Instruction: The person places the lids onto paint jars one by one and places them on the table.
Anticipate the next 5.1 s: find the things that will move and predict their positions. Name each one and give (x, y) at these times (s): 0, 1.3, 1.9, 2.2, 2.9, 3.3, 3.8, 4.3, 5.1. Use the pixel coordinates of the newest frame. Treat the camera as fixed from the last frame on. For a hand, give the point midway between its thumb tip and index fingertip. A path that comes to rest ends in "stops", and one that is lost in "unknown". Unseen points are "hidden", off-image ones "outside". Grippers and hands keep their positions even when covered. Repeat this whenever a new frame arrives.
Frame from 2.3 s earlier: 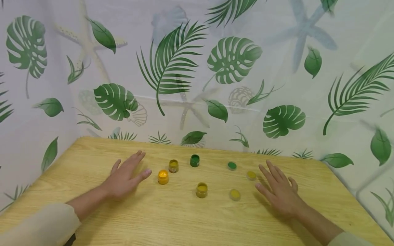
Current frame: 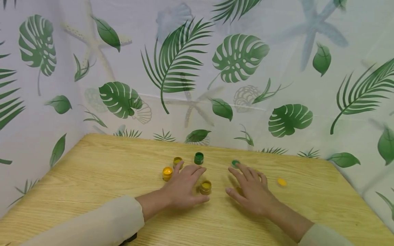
olive-yellow jar lid: hidden (236, 191) (233, 191) (234, 191) (228, 190) (223, 192) (215, 189) (210, 190) (207, 191)
left hand: (212, 177) (209, 183) (210, 187) (211, 186) (212, 190) stops
right hand: (231, 173) (239, 186) (238, 186) (236, 186) (233, 187) (227, 188) (222, 186) (218, 187) (213, 187)

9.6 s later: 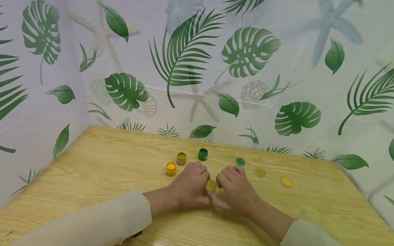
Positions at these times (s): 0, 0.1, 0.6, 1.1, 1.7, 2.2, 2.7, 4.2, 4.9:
olive-yellow paint jar: (210, 188) (210, 188) (210, 188) (210, 189) (210, 191) (210, 191) (211, 192) (214, 196) (212, 193)
olive-yellow jar lid: (211, 185) (211, 185) (210, 186) (211, 186) (210, 189) (211, 189) (211, 190) (215, 195) (213, 191)
left hand: (214, 185) (214, 185) (215, 184) (215, 185) (215, 184) (215, 189) (218, 187) (219, 195) (217, 192)

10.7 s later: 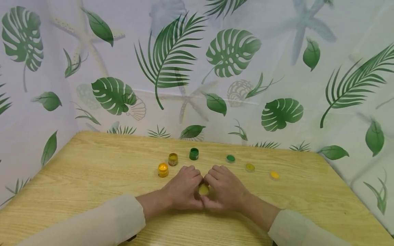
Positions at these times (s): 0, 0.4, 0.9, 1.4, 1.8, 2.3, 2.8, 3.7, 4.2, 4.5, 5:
olive-yellow paint jar: (204, 191) (205, 191) (204, 191) (206, 190) (215, 187) (229, 183) (238, 178) (247, 173) stops
olive-yellow jar lid: (204, 189) (205, 190) (204, 189) (207, 187) (216, 184) (229, 180) (239, 175) (249, 169) stops
left hand: (209, 189) (209, 189) (207, 190) (198, 185) (178, 181) (163, 177) (161, 172) (167, 170) (171, 169) stops
right hand: (210, 185) (211, 185) (210, 186) (213, 185) (222, 183) (234, 178) (243, 174) (270, 162) (274, 169) stops

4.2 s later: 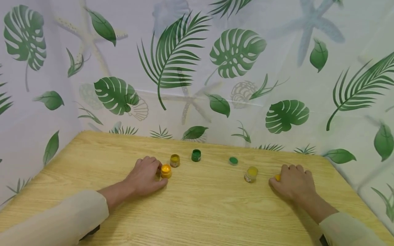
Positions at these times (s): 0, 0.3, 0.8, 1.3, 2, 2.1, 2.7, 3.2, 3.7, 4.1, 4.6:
orange-yellow paint jar: (166, 172) (165, 172) (166, 173) (167, 174) (169, 179) (170, 180) (182, 187) (198, 189) (199, 186) (202, 189) (198, 181)
orange-yellow jar lid: (278, 178) (278, 178) (278, 178) (278, 177) (272, 178) (269, 178) (251, 183) (227, 189) (214, 192) (213, 191) (215, 176)
left hand: (173, 171) (173, 171) (172, 169) (174, 172) (177, 177) (178, 178) (188, 183) (202, 186) (204, 183) (207, 186) (203, 181)
right hand: (278, 172) (278, 173) (279, 174) (279, 173) (272, 177) (270, 177) (254, 180) (231, 185) (220, 187) (220, 186) (220, 176)

